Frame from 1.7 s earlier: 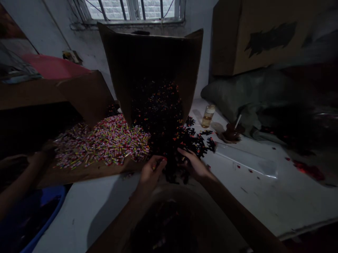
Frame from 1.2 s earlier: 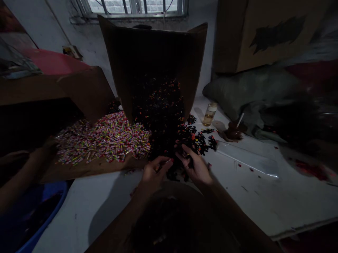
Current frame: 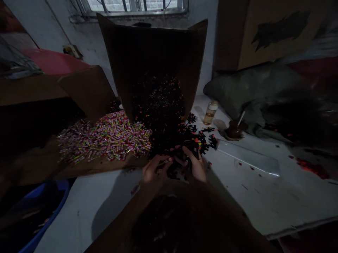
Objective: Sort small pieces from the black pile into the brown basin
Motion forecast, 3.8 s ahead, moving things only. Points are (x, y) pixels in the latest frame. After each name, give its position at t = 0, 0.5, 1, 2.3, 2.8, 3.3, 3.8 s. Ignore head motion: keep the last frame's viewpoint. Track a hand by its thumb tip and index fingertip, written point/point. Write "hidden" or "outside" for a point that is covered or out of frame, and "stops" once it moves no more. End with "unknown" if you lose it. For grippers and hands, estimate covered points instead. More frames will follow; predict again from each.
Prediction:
small black tool with orange tip: (189, 159) (189, 156) (199, 152) (193, 146) (198, 141) (201, 141) (203, 143)
small pink and yellow striped tube: (163, 163) (163, 158) (173, 153) (179, 143) (183, 151) (187, 147) (189, 151)
left hand: (170, 162)/(170, 159) (171, 153)/(171, 154) (177, 154)/(173, 151) (180, 142)/(181, 143) (187, 149)/(185, 148) (188, 148)/(189, 150) (191, 151)/(190, 154)
right hand: (184, 147)/(185, 145) (184, 143)/(185, 143) (194, 139)/(194, 142) (195, 134)/(187, 141) (200, 127)/(200, 133) (209, 125)/(205, 136) (211, 128)/(207, 138)

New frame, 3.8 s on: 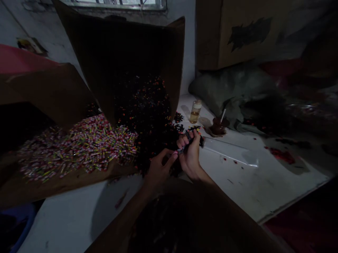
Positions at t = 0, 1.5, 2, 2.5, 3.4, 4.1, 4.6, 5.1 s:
small black tool with orange tip: (188, 144) hidden hidden hidden hidden hidden (168, 156) (177, 155)
left hand: (176, 154)/(176, 157) (150, 210)/(149, 216) (181, 205)/(184, 207) (180, 199)/(179, 194) (155, 150)/(154, 155) (152, 148)/(152, 148) (155, 148)/(154, 149) (158, 151)/(160, 160)
right hand: (194, 128)/(191, 138) (187, 155)/(181, 155) (179, 167)/(168, 159) (166, 160)/(156, 156) (172, 139)/(168, 139) (164, 140)/(166, 141) (161, 143)/(162, 147) (170, 137)/(169, 146)

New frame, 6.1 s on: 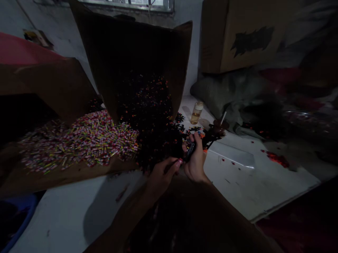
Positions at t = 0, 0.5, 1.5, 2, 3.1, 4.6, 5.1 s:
small black tool with orange tip: (191, 150) (183, 151) hidden hidden hidden hidden hidden
left hand: (180, 162)/(181, 168) (173, 156)/(169, 158) (145, 151)/(146, 146) (153, 145)/(151, 141) (155, 142)/(155, 142) (151, 142)/(148, 148) (149, 142)/(146, 149)
right hand: (196, 131)/(196, 138) (188, 137)/(186, 137) (165, 144)/(166, 145) (157, 151)/(160, 152) (171, 141)/(163, 152) (157, 155)/(165, 147) (156, 155)/(165, 147)

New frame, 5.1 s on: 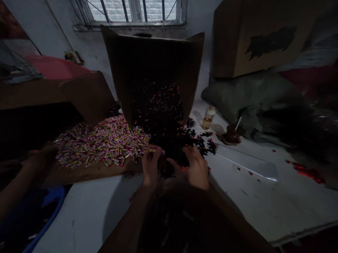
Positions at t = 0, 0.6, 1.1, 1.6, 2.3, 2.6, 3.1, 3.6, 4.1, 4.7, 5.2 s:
left hand: (163, 146)/(159, 152) (163, 146)/(158, 152) (158, 147)/(156, 154) (164, 144)/(162, 153) (161, 147)/(160, 152) (174, 149)/(176, 156) (165, 145)/(165, 150) (169, 147)/(168, 155) (170, 148)/(166, 157) (172, 149)/(171, 156) (173, 149)/(174, 162)
right hand: (168, 159)/(177, 151) (167, 159)/(176, 154) (171, 155)/(179, 149) (173, 154)/(180, 150) (191, 146)/(186, 141) (182, 149)/(178, 149) (176, 152)/(176, 151) (175, 154)/(180, 152) (173, 158)/(178, 154) (177, 152)/(181, 151) (178, 151)/(181, 149)

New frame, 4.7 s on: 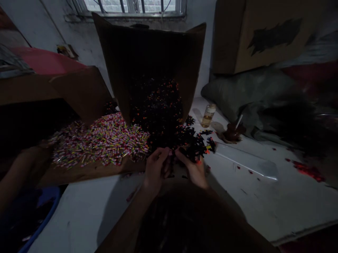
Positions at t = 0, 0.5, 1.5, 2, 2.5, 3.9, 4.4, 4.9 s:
left hand: (171, 148)/(170, 156) (172, 149)/(173, 162) (164, 150)/(162, 149) (157, 142)/(163, 151) (167, 149)/(167, 151) (166, 152)/(172, 154) (163, 151)/(170, 150) (146, 151)/(137, 145)
right hand: (176, 152)/(180, 151) (177, 151)/(180, 148) (190, 143)/(181, 145) (176, 149)/(172, 153) (171, 155)/(168, 157) (171, 156)/(169, 155) (174, 159)/(172, 157) (169, 172)/(164, 172)

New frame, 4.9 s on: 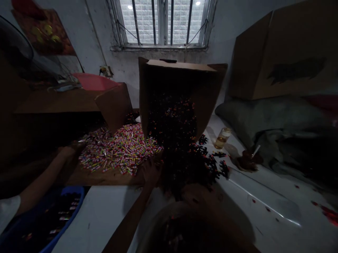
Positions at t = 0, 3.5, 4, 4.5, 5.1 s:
right hand: (183, 194)/(178, 192) (184, 158)/(183, 158) (191, 161)/(190, 161) (200, 162)/(197, 165) (204, 167)/(203, 169)

